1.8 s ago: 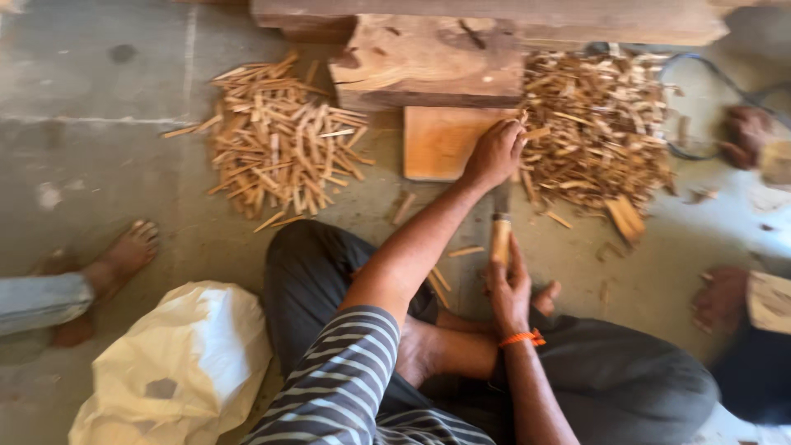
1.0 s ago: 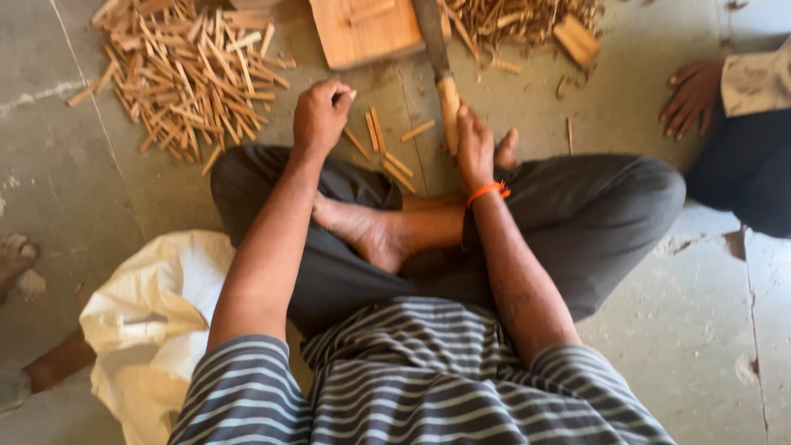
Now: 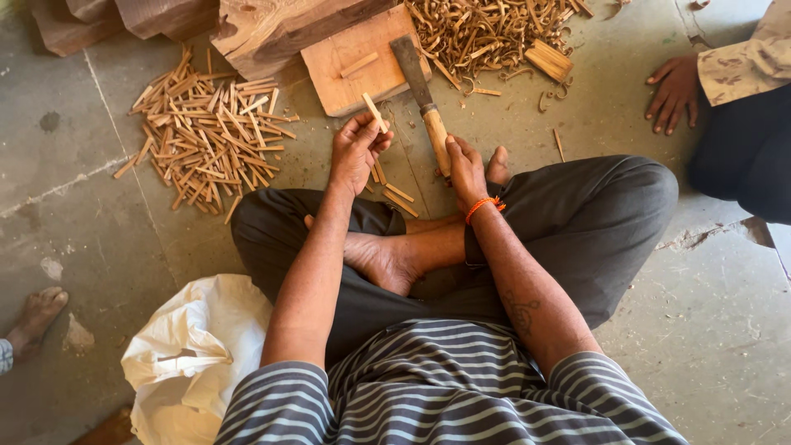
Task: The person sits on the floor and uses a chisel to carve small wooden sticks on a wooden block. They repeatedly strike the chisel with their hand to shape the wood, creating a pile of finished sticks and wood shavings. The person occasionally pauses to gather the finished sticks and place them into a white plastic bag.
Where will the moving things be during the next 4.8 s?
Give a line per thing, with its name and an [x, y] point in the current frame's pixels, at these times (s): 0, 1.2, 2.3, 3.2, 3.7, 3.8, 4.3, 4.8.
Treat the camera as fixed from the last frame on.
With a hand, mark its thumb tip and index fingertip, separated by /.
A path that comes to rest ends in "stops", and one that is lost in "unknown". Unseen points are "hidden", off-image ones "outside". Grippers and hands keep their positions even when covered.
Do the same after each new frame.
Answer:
chisel with wooden handle: [428, 109] [433, 122] [429, 119] [428, 119] [404, 126] [402, 126] [384, 110] [381, 107]
small wooden stick: [374, 112] [376, 120] [340, 55] [333, 53] [339, 54] [341, 57] hidden hidden
left hand: [375, 123]/[377, 118] [389, 139]/[367, 104] [361, 79]/[356, 74] [356, 77]/[349, 59] [357, 84]/[349, 60] [356, 84]/[353, 68] [361, 89]/[364, 79] [358, 87]/[360, 73]
right hand: [452, 140]/[444, 137] [454, 152]/[450, 146] [439, 155]/[445, 145] [435, 158]/[448, 135] [420, 159]/[429, 140] [417, 159]/[427, 140] [398, 140]/[406, 121] [394, 138]/[401, 122]

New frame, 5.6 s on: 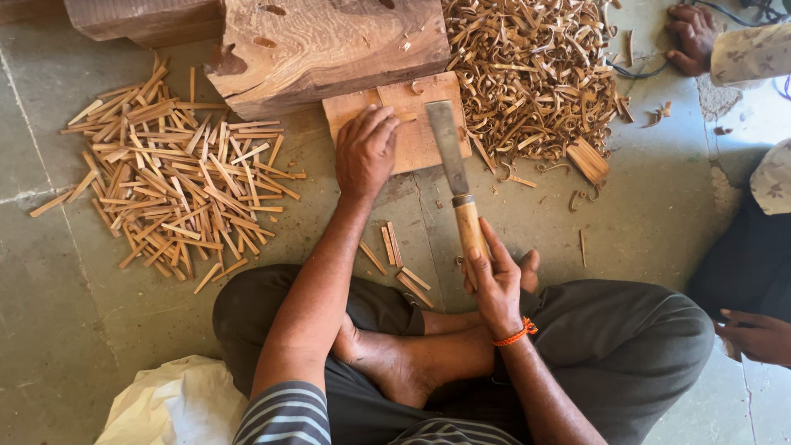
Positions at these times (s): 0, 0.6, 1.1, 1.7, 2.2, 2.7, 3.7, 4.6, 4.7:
chisel with wooden handle: [462, 199] [424, 179] [416, 170] [460, 184] [439, 204] [429, 196] [439, 203] [464, 201] [460, 207]
left hand: [397, 127]/[395, 116] [390, 130]/[396, 118] [384, 133]/[395, 118] [391, 130]/[384, 112] [390, 127]/[391, 114] [386, 130]/[395, 123] [388, 127]/[390, 112] [356, 109]/[355, 99] [354, 109]/[353, 105]
right hand: [474, 252]/[481, 222] [440, 232]/[447, 201] [428, 222]/[436, 192] [463, 235]/[471, 207] [455, 255]/[462, 224] [441, 241]/[449, 210] [458, 254]/[462, 223] [477, 254]/[484, 221] [477, 259]/[483, 228]

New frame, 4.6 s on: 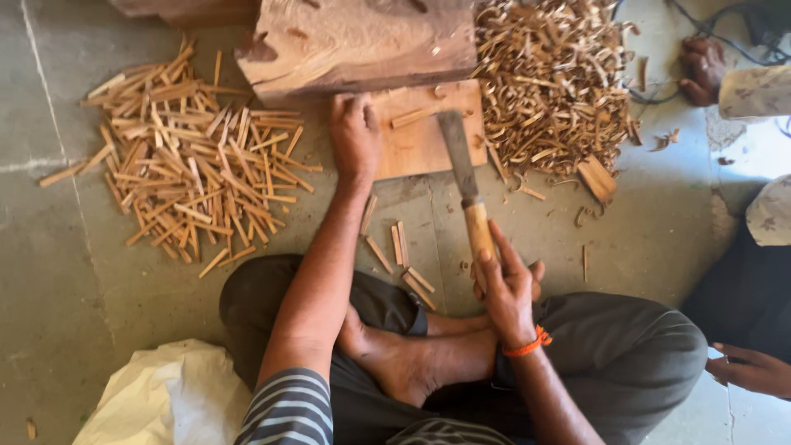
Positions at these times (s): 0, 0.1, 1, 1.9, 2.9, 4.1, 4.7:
chisel with wooden handle: [471, 201] [466, 207] [454, 199] [445, 192] [477, 191] [474, 183] [475, 198]
left hand: [367, 105]/[366, 95] [364, 106]/[364, 101] [405, 125]/[400, 108] [402, 121]/[408, 112] [387, 196]/[384, 192] [403, 111]/[408, 100] [397, 212]/[382, 212]
right hand: [483, 254]/[489, 223] [481, 259]/[487, 229] [473, 254]/[477, 223] [459, 236]/[462, 205] [469, 242]/[483, 209] [463, 238]/[479, 203] [463, 251]/[481, 216]

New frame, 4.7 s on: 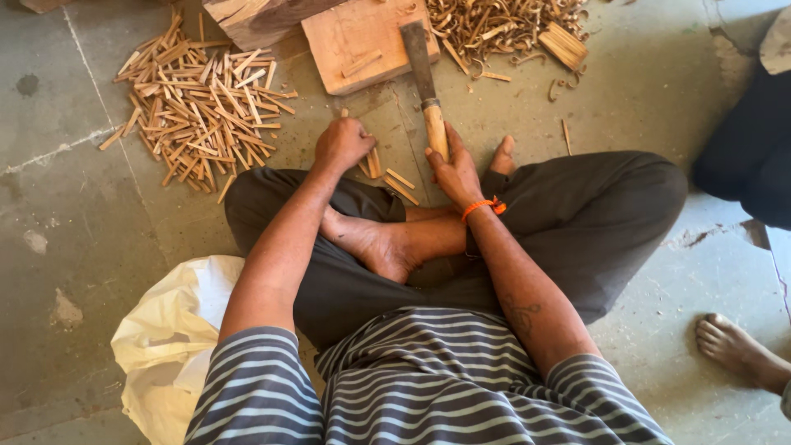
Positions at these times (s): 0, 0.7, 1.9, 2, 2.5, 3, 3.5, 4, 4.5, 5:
chisel with wooden handle: [430, 103] [435, 111] [403, 123] [401, 123] [385, 92] [431, 117] [417, 119] [429, 124] [424, 122] [439, 123]
small wooden stick: [358, 161] [335, 50] [336, 29] [334, 27] [336, 28] [338, 29] [341, 31] [327, 26] [338, 17] [332, 35]
left hand: [374, 137]/[363, 141] [343, 64]/[340, 69] [361, 72]/[352, 48] [359, 71]/[353, 50] [365, 76]/[367, 62] [364, 70]/[359, 55] [376, 70]/[359, 47] [349, 53]/[341, 45] [353, 53]/[347, 47] [346, 66]/[330, 48]
right hand: [428, 153]/[445, 123] [433, 160]/[449, 131] [417, 165]/[426, 138] [414, 165]/[424, 139] [402, 138]/[409, 114] [444, 158]/[455, 134] [429, 157]/[439, 136] [435, 163]/[447, 140] [428, 162]/[441, 138] [441, 163]/[454, 139]

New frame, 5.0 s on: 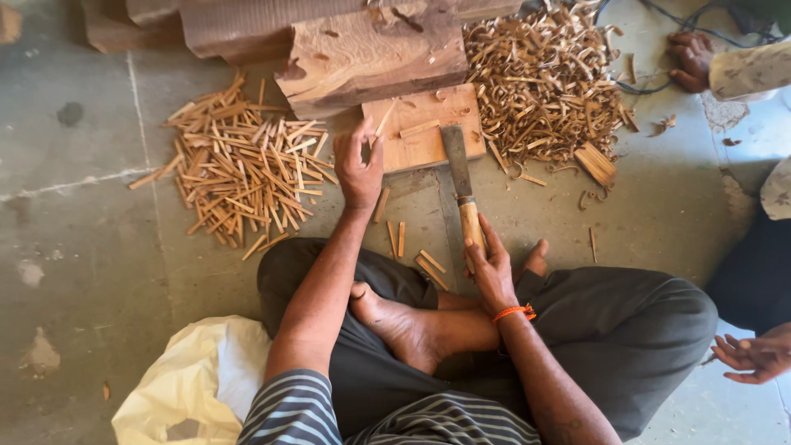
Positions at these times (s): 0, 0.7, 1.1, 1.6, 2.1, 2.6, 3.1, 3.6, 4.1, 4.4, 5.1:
chisel with wooden handle: [465, 200] [451, 207] [431, 197] [447, 199] [466, 190] [476, 198] [473, 198] [464, 194] [450, 194] [448, 191] [480, 183]
small wooden stick: [392, 239] [392, 239] [392, 239] [392, 239] [392, 239] [392, 240] [400, 184] [404, 98] stops
left hand: [381, 138]/[371, 121] [397, 140]/[389, 118] [387, 139]/[391, 115] [378, 133]/[373, 124] [354, 185]/[351, 182] [390, 222]/[379, 219] [384, 168]/[381, 160] [414, 123]/[413, 114] [410, 130]/[409, 111] [410, 132]/[411, 115] [414, 131]/[411, 122]
right hand: [466, 243]/[477, 216] [458, 249]/[467, 223] [443, 242]/[451, 214] [453, 242]/[462, 216] [469, 232]/[477, 209] [474, 238]/[484, 213] [469, 239]/[480, 215] [463, 235]/[474, 212] [463, 237]/[470, 213] [460, 229]/[467, 206] [487, 227]/[497, 202]

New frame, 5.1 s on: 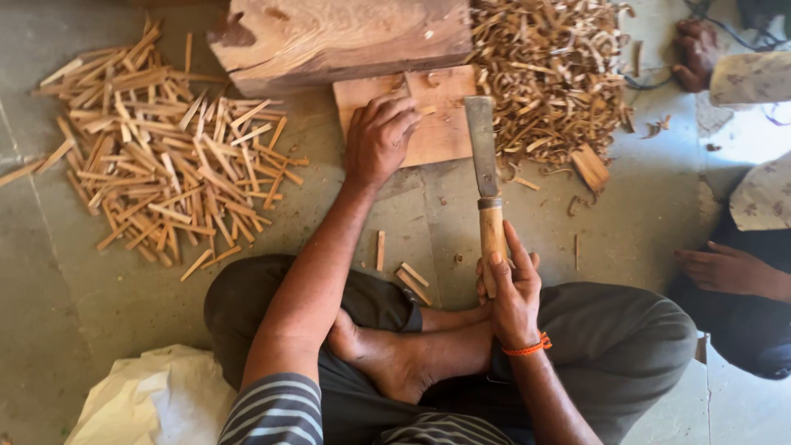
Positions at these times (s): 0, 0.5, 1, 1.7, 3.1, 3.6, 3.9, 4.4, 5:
chisel with wooden handle: [489, 201] [475, 189] [457, 210] [455, 172] [488, 200] [493, 207] [499, 194] [490, 210] [480, 217]
small wooden stick: [408, 89] [407, 91] [409, 88] hidden [315, 74] hidden hidden hidden hidden
small wooden stick: [414, 273] [414, 273] [414, 273] [414, 273] [414, 273] [414, 273] [414, 273] [429, 251] [417, 154]
left hand: [416, 126]/[415, 116] [420, 127]/[409, 100] [410, 126]/[411, 98] [421, 121]/[417, 108] [316, 109]/[301, 92] [504, 89]/[486, 88] [443, 187]/[442, 187] [414, 247]/[418, 245] [405, 166]/[401, 160]
right hand: [494, 256]/[504, 224] [483, 242]/[492, 211] [474, 264]/[478, 232] [464, 224]/[471, 193] [492, 247]/[498, 220] [493, 252]/[497, 225] [493, 236]/[501, 209] [486, 251]/[495, 219] [477, 260]/[486, 228]

